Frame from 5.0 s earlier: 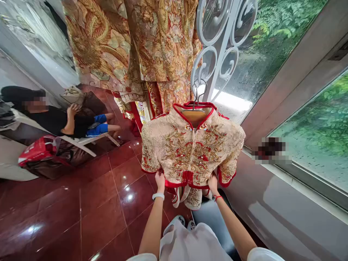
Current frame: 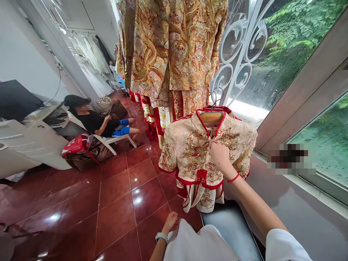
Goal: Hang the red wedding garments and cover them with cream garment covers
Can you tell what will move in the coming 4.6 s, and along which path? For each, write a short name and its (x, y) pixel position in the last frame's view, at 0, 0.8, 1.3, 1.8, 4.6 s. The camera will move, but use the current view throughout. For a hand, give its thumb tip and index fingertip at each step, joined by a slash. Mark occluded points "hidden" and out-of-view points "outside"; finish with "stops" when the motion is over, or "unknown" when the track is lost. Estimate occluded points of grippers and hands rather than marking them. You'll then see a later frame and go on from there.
cream embroidered jacket with red trim: (207, 151) (207, 148) (206, 150) (206, 151) (228, 145)

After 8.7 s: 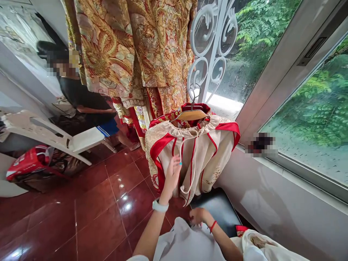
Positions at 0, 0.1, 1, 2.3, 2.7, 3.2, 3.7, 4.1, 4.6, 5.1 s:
cream skirt with red stripes: (193, 156) (193, 156) (193, 161) (192, 160) (191, 160) (191, 159) (184, 164) (187, 164) (191, 166) (186, 174)
left hand: (179, 164)/(179, 158) (188, 155)/(185, 146) (192, 140)/(194, 135) (176, 159)/(178, 159) (176, 134)/(161, 121) (156, 135)/(159, 125) (144, 124)/(152, 118) (150, 129)/(158, 122) (153, 131)/(161, 123) (158, 139)/(166, 133)

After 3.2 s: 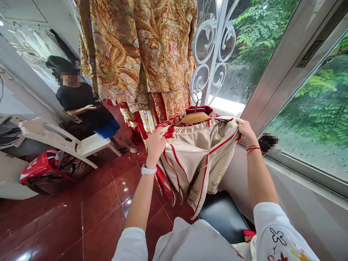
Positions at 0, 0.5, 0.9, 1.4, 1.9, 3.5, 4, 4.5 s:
cream skirt with red stripes: (195, 159) (187, 167) (191, 167) (195, 169) (190, 176) outside (270, 248) (258, 227)
light wooden hanger with black arms: (196, 117) (196, 117) (196, 117) (196, 117) (196, 117) (196, 117) (195, 116) (210, 115)
left hand: (161, 137)/(163, 127) (149, 127)/(157, 121) (155, 131)/(162, 124) (158, 133)/(165, 126) (162, 141)/(170, 135) (216, 233)/(223, 236) (163, 138)/(162, 131) (164, 135)/(171, 132)
right hand: (233, 124)/(232, 124) (220, 142)/(221, 143) (237, 126)/(237, 129) (237, 125)/(238, 127) unknown

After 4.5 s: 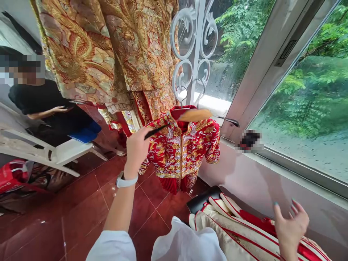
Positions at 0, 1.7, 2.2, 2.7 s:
light wooden hanger with black arms: (194, 115) (234, 214) (236, 219) (248, 227)
left hand: (148, 138)/(155, 134) (183, 139)/(182, 140) (184, 171)/(184, 174) (199, 197)/(197, 199)
right hand: (273, 202)/(291, 197) (251, 232)/(251, 233) (246, 234)/(253, 240) (221, 204)/(224, 197)

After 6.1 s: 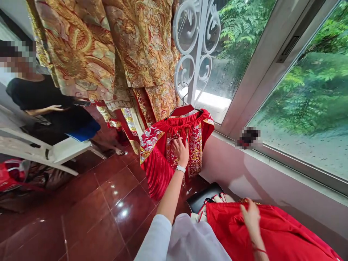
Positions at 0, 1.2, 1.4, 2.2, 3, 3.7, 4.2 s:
red pleated embroidered skirt: (174, 152) (183, 154) (184, 158) (178, 153) (173, 158) (171, 156) (184, 187)
left hand: (185, 143)/(183, 139) (173, 172)/(176, 169) (177, 153)/(178, 151) (179, 175)/(180, 179) (160, 190)/(159, 199) (145, 192)/(147, 202) (145, 186)/(147, 193)

